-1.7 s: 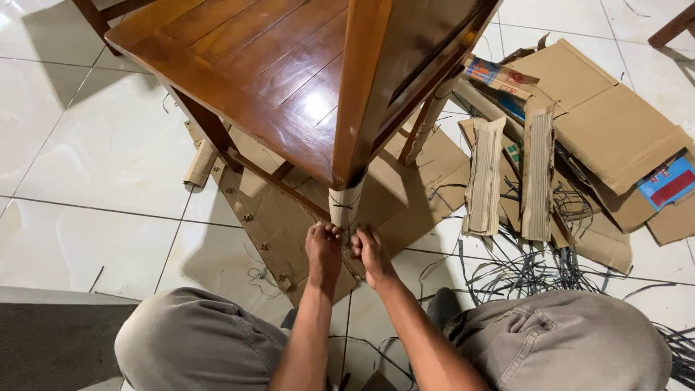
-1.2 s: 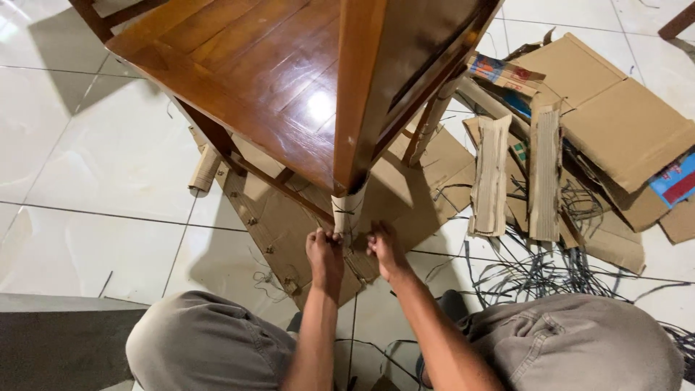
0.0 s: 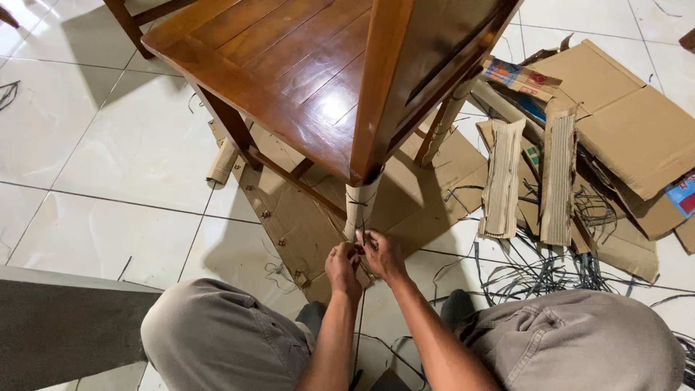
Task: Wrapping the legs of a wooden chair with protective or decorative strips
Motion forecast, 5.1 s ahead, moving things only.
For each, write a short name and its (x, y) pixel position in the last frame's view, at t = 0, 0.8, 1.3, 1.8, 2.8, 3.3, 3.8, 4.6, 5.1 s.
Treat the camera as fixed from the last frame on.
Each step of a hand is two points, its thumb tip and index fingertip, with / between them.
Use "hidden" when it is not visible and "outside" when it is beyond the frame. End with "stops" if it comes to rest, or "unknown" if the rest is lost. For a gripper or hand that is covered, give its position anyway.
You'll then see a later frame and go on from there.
black plastic tying strip: (359, 241) (357, 237) (358, 236) (357, 234) (359, 231) (360, 232) (358, 230) stops
left hand: (349, 243)/(348, 248) (352, 238)/(351, 236) stops

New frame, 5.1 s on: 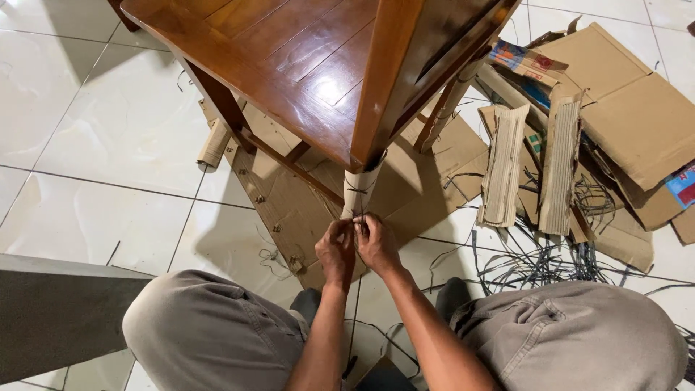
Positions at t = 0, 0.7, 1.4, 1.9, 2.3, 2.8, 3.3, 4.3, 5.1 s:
left hand: (352, 226)/(351, 224) (351, 226)/(350, 226) (341, 216)/(341, 215) (334, 224)/(333, 222) (348, 257)/(347, 256) (359, 266)/(358, 262) (356, 264)/(354, 262) (371, 268)/(373, 258) (363, 286)/(364, 274)
right hand: (357, 225)/(354, 224) (359, 225)/(356, 223) (367, 224)/(367, 224) (363, 246)/(366, 248) (353, 286)/(353, 284) (357, 288)/(362, 289) (357, 278)/(363, 284) (569, 299)/(566, 296) (509, 267)/(520, 281)

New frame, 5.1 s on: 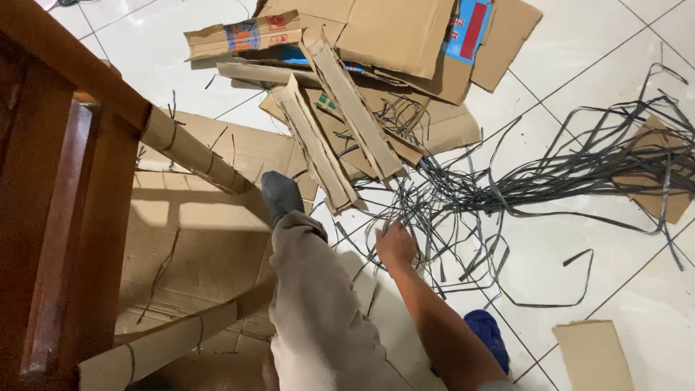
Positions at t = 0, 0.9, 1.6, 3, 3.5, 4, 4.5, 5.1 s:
black plastic tying strip: (397, 223) (348, 187) (269, 360) (294, 328) (266, 330) (260, 354) (216, 333) (208, 345)
left hand: (286, 344)/(279, 332) (243, 335)/(252, 329) (243, 345)/(259, 338) (283, 353)/(291, 349) (264, 357)/(259, 334) (206, 366)/(204, 355) (182, 348)/(159, 336) (188, 356)/(184, 349)
right hand: (377, 229)/(395, 229) (361, 178)/(355, 189) (282, 356)/(285, 364) (288, 287)/(289, 288) (272, 290)/(275, 297) (258, 305)/(259, 312) (249, 298)/(241, 285) (224, 318)/(217, 314)

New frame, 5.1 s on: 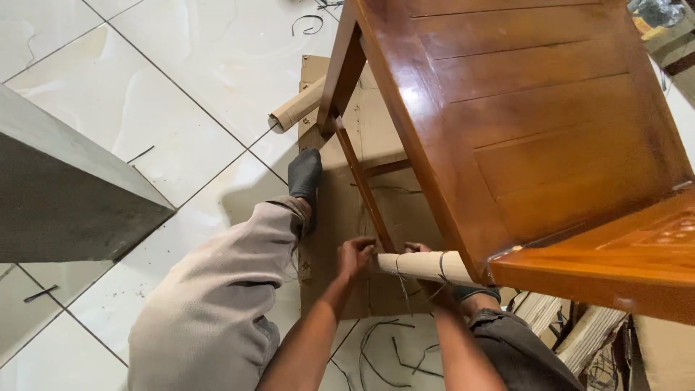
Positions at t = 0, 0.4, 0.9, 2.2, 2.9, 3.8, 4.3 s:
black plastic tying strip: (379, 256) (383, 264) (390, 272) (394, 277) (390, 273) stops
left hand: (374, 247)/(376, 240) (373, 271)/(373, 271) (386, 274)/(385, 273) (390, 294)/(396, 287) (385, 268)/(384, 270) (386, 283)/(390, 273) (382, 268)/(382, 266)
right hand: (403, 262)/(399, 252) (412, 288)/(408, 291) (401, 289)/(398, 291) (395, 280)/(399, 283) (398, 286)/(396, 282) (397, 286)/(394, 283) (400, 278)/(405, 277)

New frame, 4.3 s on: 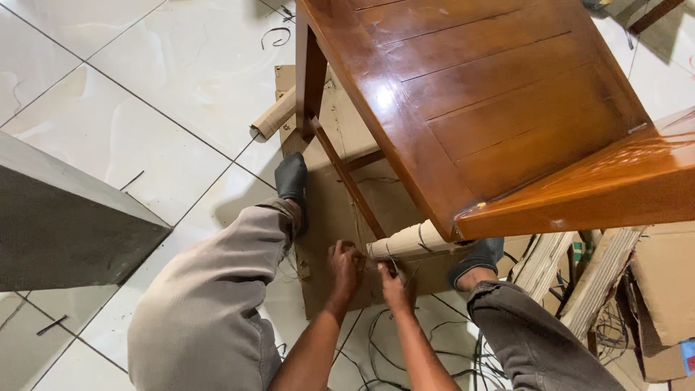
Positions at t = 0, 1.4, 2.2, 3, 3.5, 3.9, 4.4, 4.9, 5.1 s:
left hand: (363, 256)/(363, 255) (360, 250)/(362, 254) (374, 271)/(374, 268) (368, 266)/(368, 265) (356, 246)/(364, 254) (370, 256)/(369, 258) stops
right hand: (380, 263)/(386, 261) (379, 278)/(376, 272) (372, 260)/(378, 262) (379, 266)/(372, 260) (377, 265)/(372, 262) (376, 264)/(374, 264) (375, 264)/(375, 263) (375, 269)/(371, 264) (377, 269)/(372, 265)

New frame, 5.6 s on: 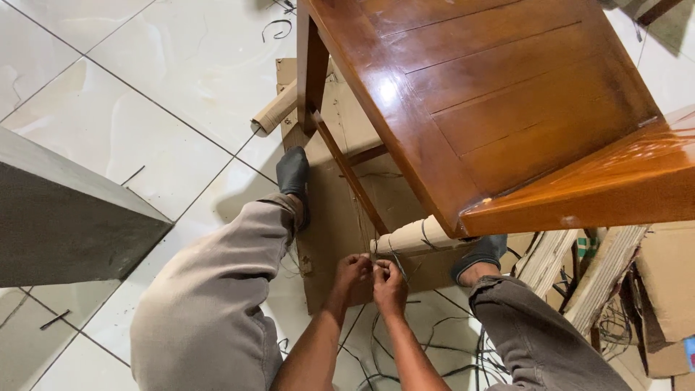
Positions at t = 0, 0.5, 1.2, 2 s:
left hand: (369, 256)/(367, 259) (362, 236)/(363, 240) (361, 233)/(364, 238) (346, 189)/(344, 182)
right hand: (377, 269)/(376, 265) (384, 269)/(381, 267) (381, 276)/(382, 275) (409, 263)/(410, 261)

